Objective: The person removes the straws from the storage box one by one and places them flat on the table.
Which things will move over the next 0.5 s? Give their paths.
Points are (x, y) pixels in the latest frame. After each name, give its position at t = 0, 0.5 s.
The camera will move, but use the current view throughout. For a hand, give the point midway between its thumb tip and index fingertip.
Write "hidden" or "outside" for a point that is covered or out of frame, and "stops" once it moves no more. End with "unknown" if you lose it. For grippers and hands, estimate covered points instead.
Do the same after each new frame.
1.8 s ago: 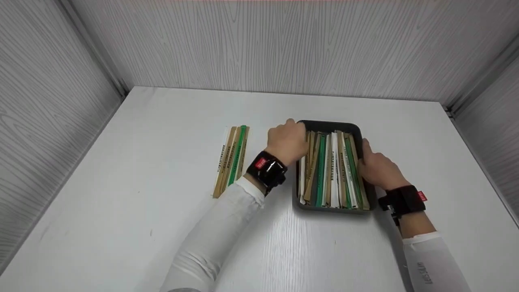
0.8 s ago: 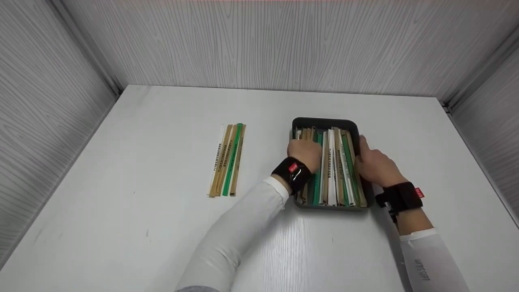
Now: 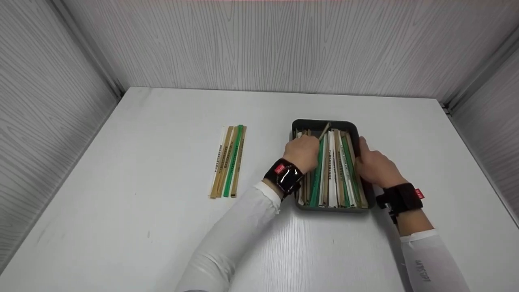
brown paper-wrapped straw: (312, 152) (300, 138)
left hand: (307, 155) (294, 139)

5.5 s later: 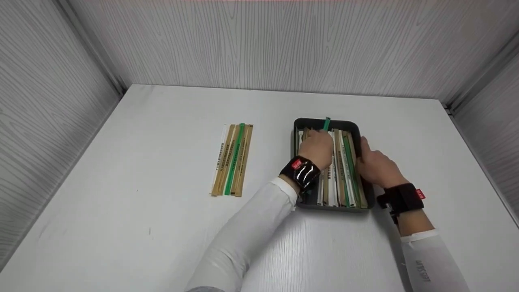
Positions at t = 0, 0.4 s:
green paper-wrapped straw: (319, 156) (307, 137)
left hand: (318, 141) (305, 128)

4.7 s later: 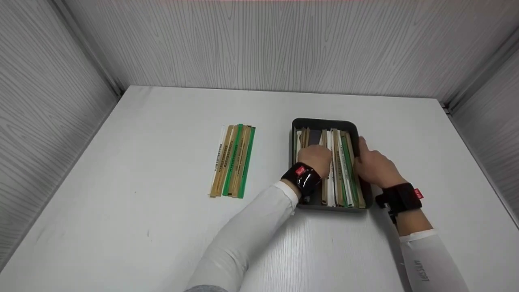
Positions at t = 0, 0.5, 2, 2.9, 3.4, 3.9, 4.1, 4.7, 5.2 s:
white paper-wrapped straw: (319, 168) (319, 167) (258, 147) (251, 162) stops
left hand: (318, 165) (318, 163) (254, 143) (252, 154) (254, 151) (298, 139) (315, 150) (320, 164) (320, 158)

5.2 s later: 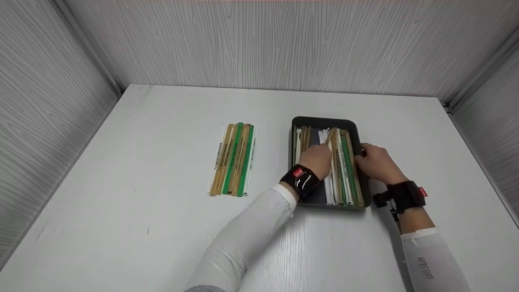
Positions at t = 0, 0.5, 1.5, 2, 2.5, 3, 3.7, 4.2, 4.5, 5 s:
brown paper-wrapped straw: (319, 162) (323, 150) (256, 142) (255, 154) stops
left hand: (320, 157) (319, 146) (254, 140) (254, 154) (255, 155) (256, 155) (306, 138) (319, 155) stops

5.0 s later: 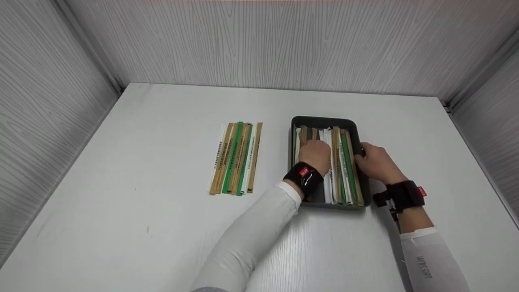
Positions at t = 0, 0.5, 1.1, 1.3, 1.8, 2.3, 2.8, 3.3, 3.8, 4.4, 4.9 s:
brown paper-wrapped straw: (311, 165) (313, 163) (315, 142) (308, 133) (267, 137) (261, 157) stops
left hand: (318, 156) (316, 152) (314, 131) (305, 129) (264, 130) (261, 148) (261, 147) (260, 150) (261, 144) (307, 137) (321, 154)

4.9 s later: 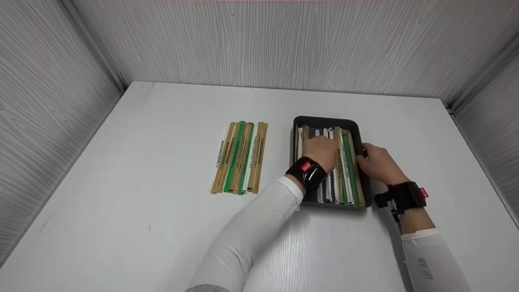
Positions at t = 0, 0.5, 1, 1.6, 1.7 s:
white paper-wrapped straw: (319, 165) (319, 165) (318, 164) (316, 148) (314, 136)
left hand: (323, 154) (323, 159) (321, 156) (316, 132) (313, 127)

